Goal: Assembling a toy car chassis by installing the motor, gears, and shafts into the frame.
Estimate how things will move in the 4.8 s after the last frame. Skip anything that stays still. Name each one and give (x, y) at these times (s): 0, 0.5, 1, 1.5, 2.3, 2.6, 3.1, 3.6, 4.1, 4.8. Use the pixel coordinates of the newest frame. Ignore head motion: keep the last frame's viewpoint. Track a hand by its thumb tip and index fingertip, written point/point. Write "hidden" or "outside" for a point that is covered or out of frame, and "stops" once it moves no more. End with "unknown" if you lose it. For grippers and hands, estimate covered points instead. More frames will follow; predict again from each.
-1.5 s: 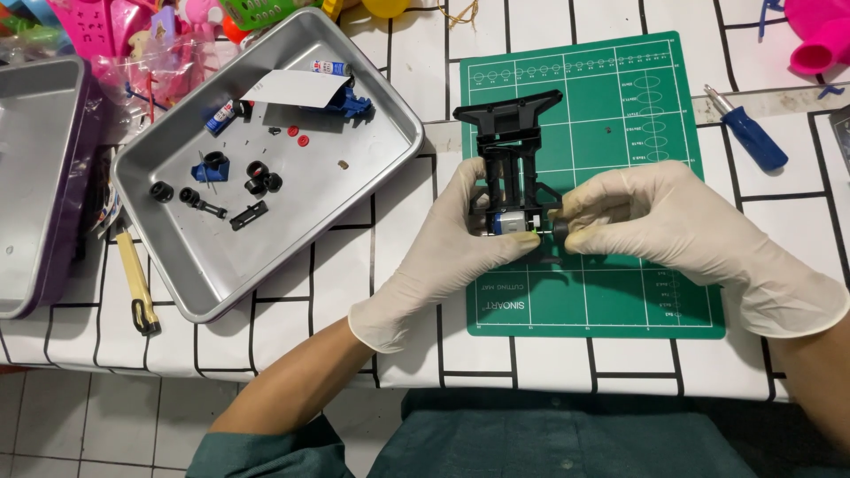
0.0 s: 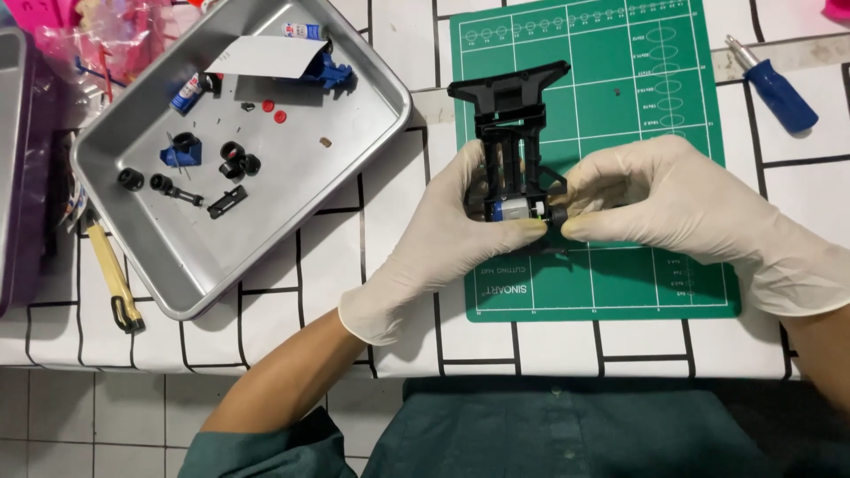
black toy car chassis with motor: (513, 162) (511, 162) (512, 164) (512, 155) (524, 160) (529, 160) (536, 164) (541, 165) (547, 164) (540, 169)
black wheel on metal axle: (558, 215) (555, 217) (555, 218) (557, 201) (573, 210) (576, 208) (579, 211) (590, 209) (593, 203) (586, 201)
left hand: (544, 228)/(514, 187) (541, 229)/(509, 189) (543, 229)/(510, 189) (545, 224)/(522, 168) (518, 181)/(527, 173) (538, 204)/(536, 154) (542, 209)/(535, 154) (510, 180)/(509, 135) (476, 163)/(476, 136) (476, 165)/(474, 164)
right hand: (566, 235)/(546, 210) (563, 237)/(544, 210) (561, 236)/(544, 213) (568, 207)/(543, 163) (568, 179)/(549, 173) (569, 177)/(551, 160) (569, 179)/(551, 160) (578, 177)/(561, 151) (588, 170)/(570, 142) (582, 173)/(565, 148)

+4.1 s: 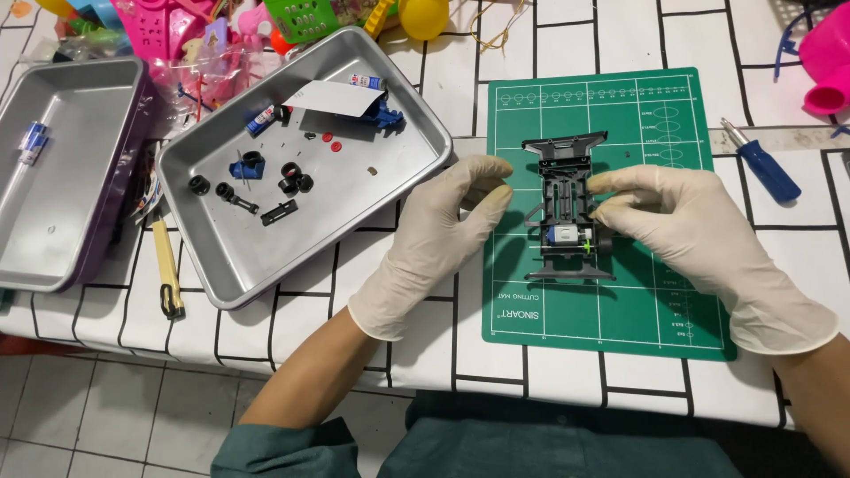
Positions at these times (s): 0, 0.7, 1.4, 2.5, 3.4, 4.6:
small black wheel: (288, 186) (288, 186) (288, 186) hidden (511, 243) (517, 247)
left hand: (507, 195)/(509, 174) (506, 198)/(504, 197) (508, 200)/(501, 205) (299, 177)/(302, 158) (508, 261)/(524, 232) (517, 263)/(529, 235)
right hand: (601, 213)/(586, 189) (596, 215)/(582, 193) (600, 216)/(587, 191) (607, 215)/(596, 192) (605, 264)/(587, 230) (604, 266)/(588, 234)

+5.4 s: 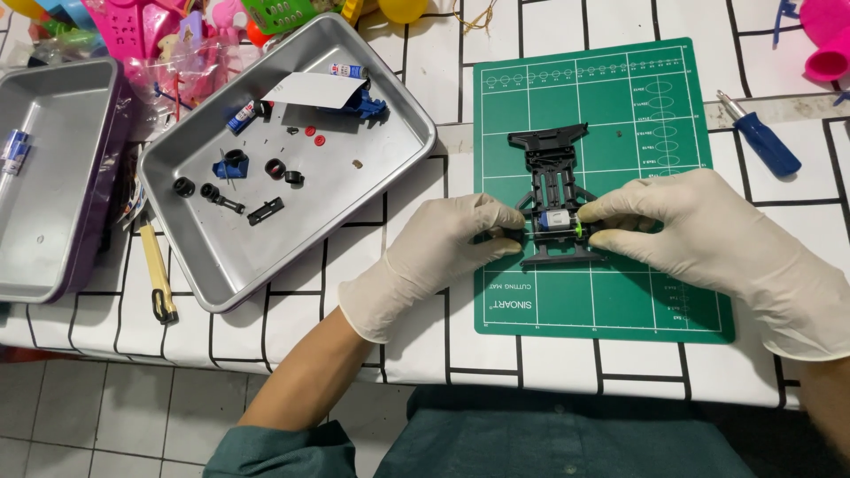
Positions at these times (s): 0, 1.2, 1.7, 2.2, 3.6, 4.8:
left hand: (515, 248)/(520, 224) (518, 226)/(522, 223) (525, 222)/(523, 240) (524, 220)/(526, 228) (524, 239)/(530, 217) (524, 241)/(520, 230)

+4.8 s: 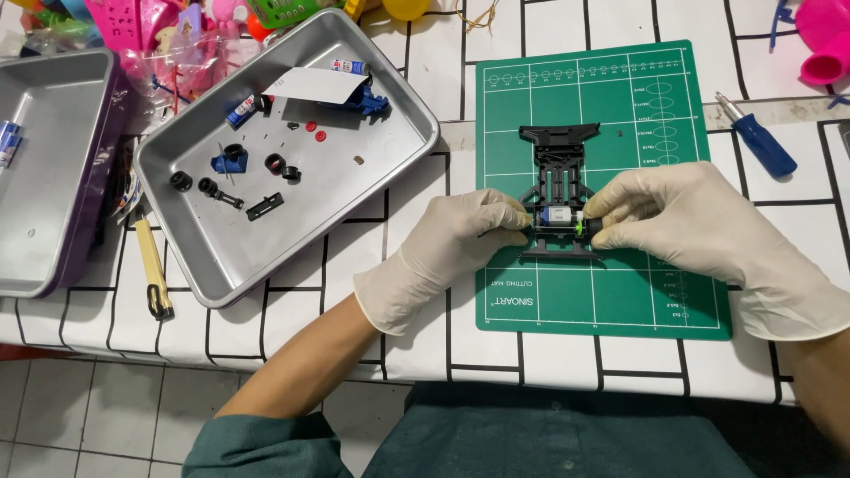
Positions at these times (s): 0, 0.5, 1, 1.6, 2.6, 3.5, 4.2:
black rubber tire: (274, 162) (274, 162) (274, 162) (274, 162) (260, 147) (492, 216) (496, 222)
left hand: (524, 239)/(521, 228) (524, 239)/(525, 226) (520, 238)/(529, 224) (451, 177)/(490, 171) (261, 153)/(275, 133) (491, 236)/(513, 213) (505, 241)/(521, 224)

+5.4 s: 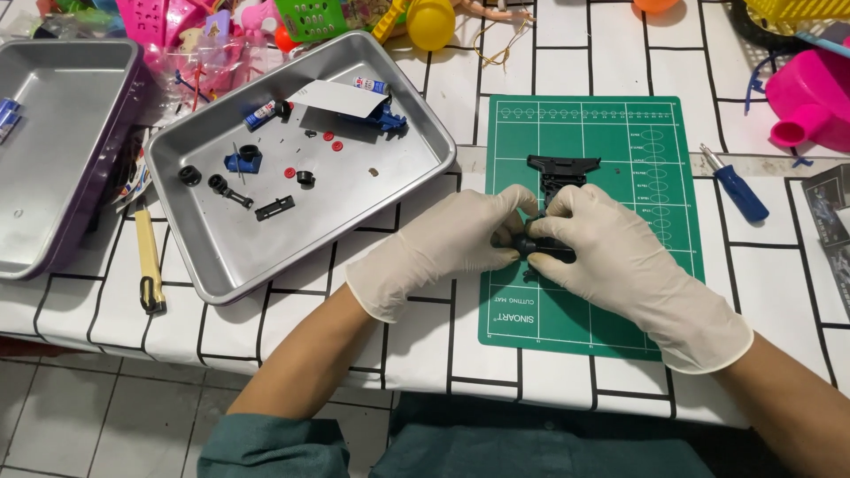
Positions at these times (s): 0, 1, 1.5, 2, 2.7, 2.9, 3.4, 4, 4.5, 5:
small black wheel: (527, 246) (536, 249) (540, 249) (543, 243) (545, 242) (546, 241) (548, 242) (546, 242) hidden hidden
black rubber tire: (513, 240) (518, 241) hidden hidden hidden hidden (522, 236) (524, 238) (544, 244) (542, 246)
left hand: (508, 257)/(530, 218) (526, 263)/(532, 235) (527, 261)/(530, 237) (533, 256)/(532, 238) (538, 253)/(535, 234) (538, 257)/(547, 229) (540, 263)/(542, 229) (545, 263)/(540, 232) (532, 251)/(546, 232) (539, 248)/(558, 230)
right hand: (534, 261)/(533, 233) (550, 256)/(548, 235) (552, 256)/(546, 232) (553, 249)/(549, 229) (550, 241)/(549, 221) (554, 244)/(552, 225) (561, 251)/(553, 228) (555, 242)/(553, 233) (556, 249)/(555, 237) (558, 243)/(559, 247)

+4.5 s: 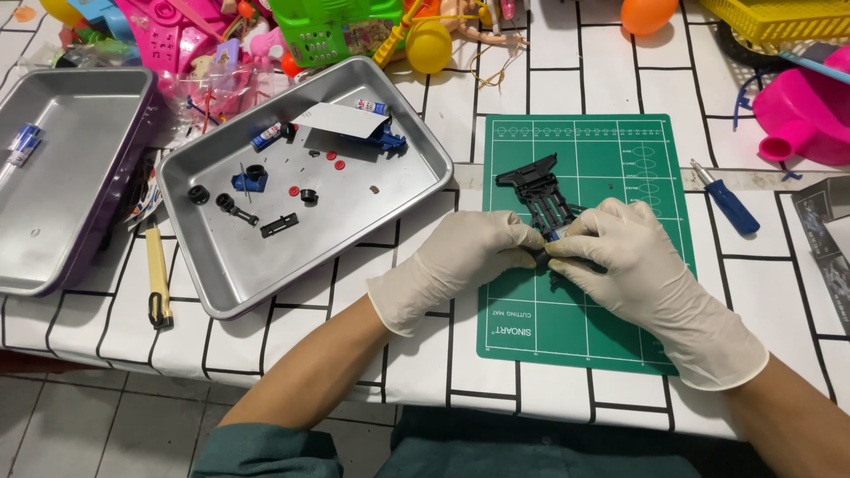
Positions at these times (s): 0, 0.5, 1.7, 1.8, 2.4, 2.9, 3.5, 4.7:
black toy car chassis with motor: (549, 212) (547, 214) (550, 215) (549, 215) (548, 217) (550, 219) (553, 221) (557, 197)
black wheel on metal axle: hidden hidden hidden hidden hidden hidden (598, 239) (601, 215)
black rubber tire: (539, 258) (538, 259) (540, 259) (540, 259) (540, 261) (541, 262) (540, 262) (532, 223)
left hand: (529, 264)/(542, 246) (535, 261)/(553, 244) (534, 264)/(552, 246) (536, 266)/(553, 245) (540, 265)/(558, 250) (533, 269)/(553, 246) (534, 272)/(556, 251) (529, 231)/(546, 209)
right hand: (551, 262)/(550, 250) (553, 256)/(554, 260) (543, 280)/(556, 255) (544, 280)/(560, 255) (549, 271)/(556, 261) (574, 246)/(578, 230) (608, 244)/(601, 232) (604, 217)/(606, 226)

